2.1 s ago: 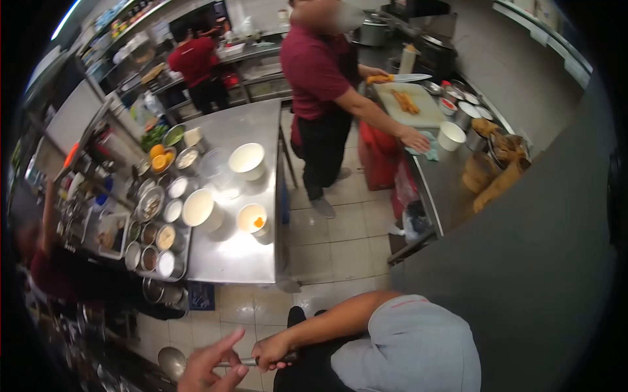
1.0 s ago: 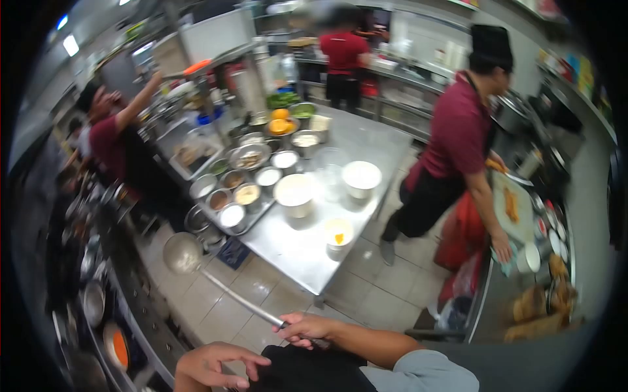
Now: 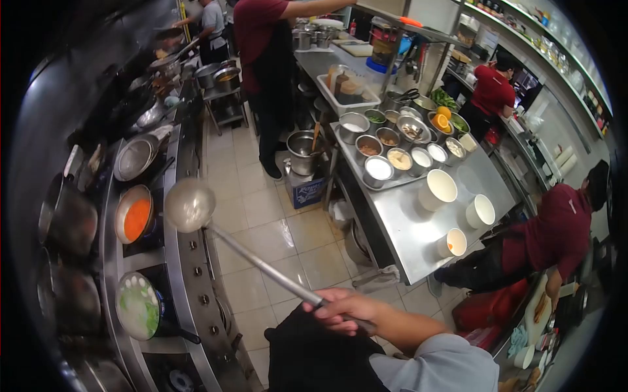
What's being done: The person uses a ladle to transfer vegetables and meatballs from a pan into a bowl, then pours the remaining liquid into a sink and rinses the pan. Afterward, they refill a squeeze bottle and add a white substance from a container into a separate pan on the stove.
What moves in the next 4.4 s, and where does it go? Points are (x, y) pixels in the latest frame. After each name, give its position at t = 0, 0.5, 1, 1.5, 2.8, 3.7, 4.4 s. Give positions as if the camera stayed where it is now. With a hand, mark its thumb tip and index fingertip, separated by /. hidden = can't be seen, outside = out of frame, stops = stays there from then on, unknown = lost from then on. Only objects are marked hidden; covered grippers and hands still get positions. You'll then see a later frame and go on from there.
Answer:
long-handled steel ladle: (250, 258) (330, 157) (319, 217) (328, 260) (144, 298) (127, 301) (126, 311)
left hand: (276, 371)/(281, 374) (278, 371)/(283, 375) (275, 343)/(279, 349) (269, 347)/(271, 354) (189, 344)/(202, 341) (184, 326)/(189, 327) (184, 331)/(189, 336)
right hand: (319, 311)/(309, 307) (356, 234)/(347, 224) (347, 274)/(340, 268) (361, 310)/(355, 308) (174, 304)/(175, 300) (142, 292)/(144, 295) (143, 300)/(147, 304)

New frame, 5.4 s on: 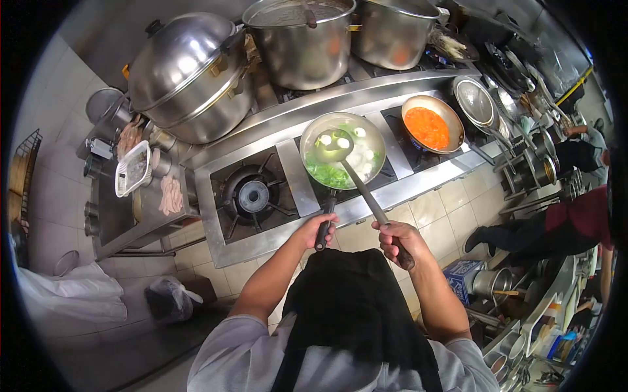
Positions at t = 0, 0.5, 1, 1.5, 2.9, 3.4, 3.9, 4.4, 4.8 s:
long-handled steel ladle: (357, 181) (349, 181) (352, 209) (396, 342) outside outside outside outside outside
frying pan with black handle: (342, 151) (338, 154) (355, 163) (407, 231) outside outside outside outside (444, 388)
left hand: (334, 213)/(337, 220) (326, 225)/(321, 220) (306, 231)/(303, 225) (322, 281)/(322, 273) outside outside outside outside outside
right hand: (384, 224)/(376, 223) (370, 236)/(363, 234) (346, 280)/(341, 272) (346, 385)/(346, 375) outside unknown

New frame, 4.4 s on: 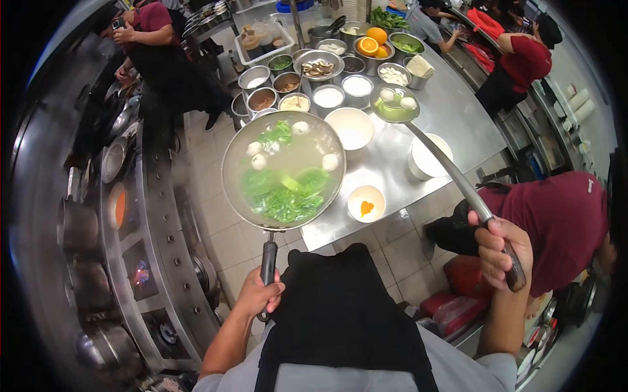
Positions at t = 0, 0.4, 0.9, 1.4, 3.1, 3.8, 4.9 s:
long-handled steel ladle: (442, 159) (449, 156) (435, 146) (297, 180) (280, 244) (423, 143) (435, 144)
frying pan with black handle: (284, 171) (265, 183) (251, 194) (236, 202) (260, 182) (316, 139) (265, 165)
left hand: (283, 286)/(276, 278) (278, 294)/(271, 288) (266, 299)/(260, 294) (242, 297)/(237, 293) (253, 294)/(246, 287) (298, 264)/(291, 257) (262, 283)/(255, 276)
right hand: (497, 220)/(474, 212) (474, 190)/(463, 191) (446, 209)/(453, 204) (357, 287)/(359, 267) (362, 345)/(338, 328) (514, 243)/(479, 229) (437, 213)/(442, 209)

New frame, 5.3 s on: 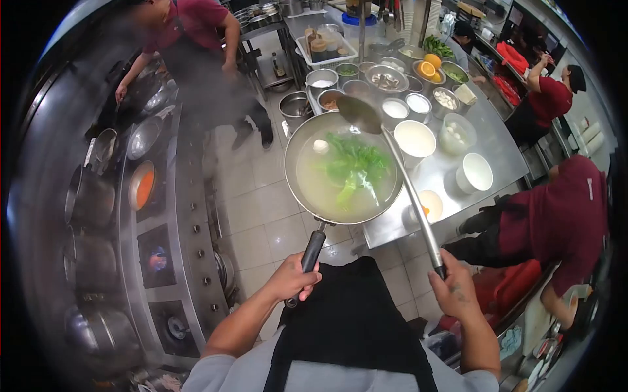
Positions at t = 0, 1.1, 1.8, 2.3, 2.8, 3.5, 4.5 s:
long-handled steel ladle: (401, 169) (355, 242) (442, 195) (492, 163) (518, 130) (512, 133) (493, 178)
frying pan with black handle: (342, 168) (332, 176) (381, 153) (411, 134) (438, 121) (437, 124) (426, 135)
left hand: (320, 274)/(313, 269) (307, 279)/(302, 273) (354, 267)/(349, 260) (393, 245)/(387, 238) (424, 217)/(418, 213) (419, 218)/(413, 214) (399, 236)/(395, 230)
right hand: (436, 270)/(437, 253) (420, 330)/(398, 319) (504, 270)/(480, 262) (546, 222)/(526, 215) (568, 187)/(548, 178) (563, 189)/(544, 180) (524, 238)/(507, 229)

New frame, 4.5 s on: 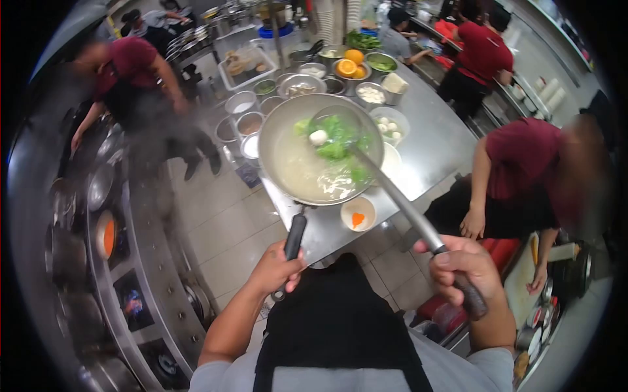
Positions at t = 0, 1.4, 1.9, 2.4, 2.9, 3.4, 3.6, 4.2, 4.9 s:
long-handled steel ladle: (391, 189) (310, 270) (318, 259) (372, 193) (440, 152) (414, 161) (387, 163) (324, 245) (261, 267)
frying pan with black handle: (321, 150) hidden (250, 198) (275, 178) (300, 167) (297, 178) (286, 182) (254, 198) (227, 203)
right hand: (442, 255)/(421, 246) (375, 373)/(370, 351) (397, 365)/(376, 345) (470, 296)/(433, 282) (478, 190)/(456, 186) (422, 221)/(425, 215) (421, 264)/(420, 252) (380, 331)/(372, 315) (335, 352)/(320, 336)

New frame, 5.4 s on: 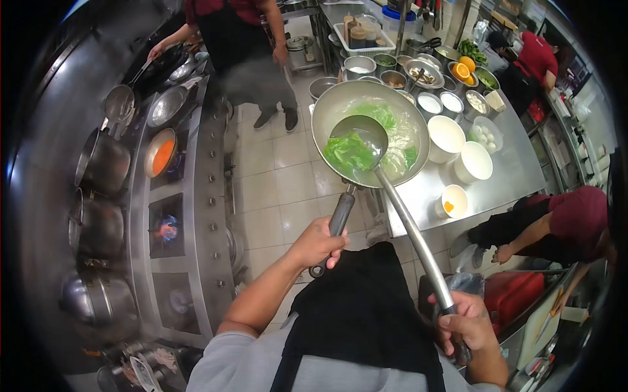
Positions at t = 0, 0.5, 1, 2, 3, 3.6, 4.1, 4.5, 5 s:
long-handled steel ladle: (401, 210) (459, 187) (540, 152) (553, 153) (534, 157) (516, 170) (478, 191) (466, 207) (458, 211)
frying pan with black handle: (370, 134) (407, 127) (468, 114) (475, 112) (481, 118) (461, 130) (449, 137) (439, 138) (426, 132)
left hand: (348, 240)/(343, 234) (387, 236)/(383, 230) (452, 207)/(447, 204) (462, 192)/(459, 187) (458, 200)/(454, 194) (427, 221)/(423, 216) (412, 234)/(408, 229) (404, 236)/(400, 231) (396, 232)/(392, 225)
right hand: (444, 319)/(432, 298) (526, 274)/(503, 263) (583, 225)/(565, 212) (575, 195)/(565, 184) (538, 231)/(536, 217) (525, 258)/(522, 242) (502, 276)/(490, 262) (509, 292)/(492, 277) (499, 307)/(481, 290)

